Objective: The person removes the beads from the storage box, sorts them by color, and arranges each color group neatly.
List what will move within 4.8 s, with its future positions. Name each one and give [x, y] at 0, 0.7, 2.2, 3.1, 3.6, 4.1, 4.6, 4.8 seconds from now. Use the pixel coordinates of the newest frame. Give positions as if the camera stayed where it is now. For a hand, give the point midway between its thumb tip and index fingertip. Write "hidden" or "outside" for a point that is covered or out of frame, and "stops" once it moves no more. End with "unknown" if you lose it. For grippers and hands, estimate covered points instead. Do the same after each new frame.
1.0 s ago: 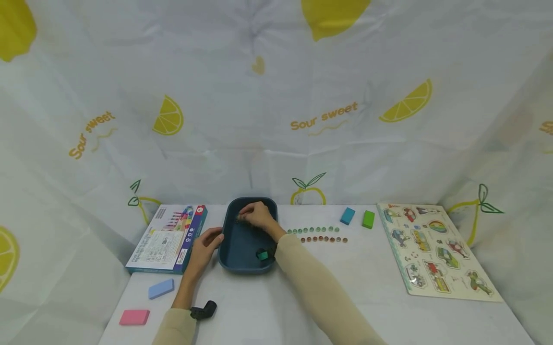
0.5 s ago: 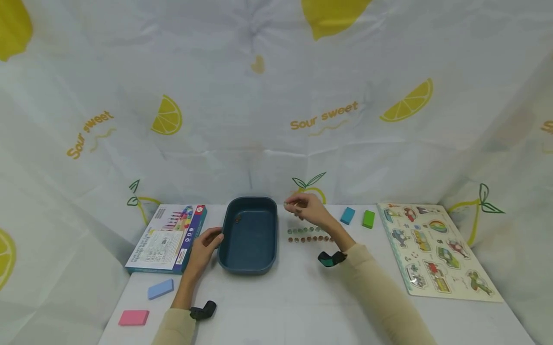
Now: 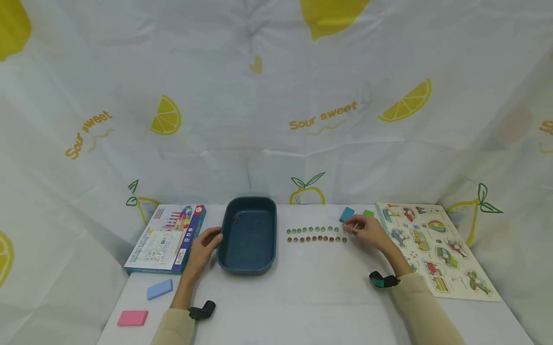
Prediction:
reddish-brown glass bead: hidden hidden [240, 220] [309, 216] [352, 240] stops
right hand: [351, 228] [345, 220] [244, 217] [313, 218] [360, 242] [357, 235] [284, 207] [260, 206]

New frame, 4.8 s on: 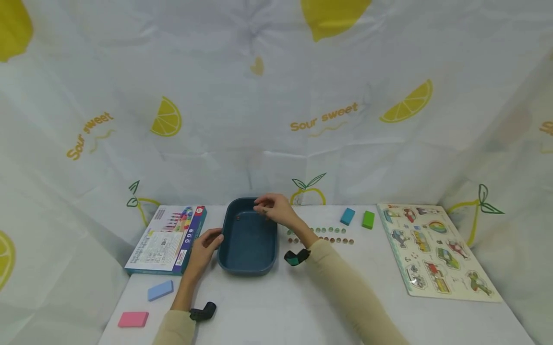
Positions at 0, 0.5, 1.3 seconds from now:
right hand: [261, 207] [246, 215] [243, 215]

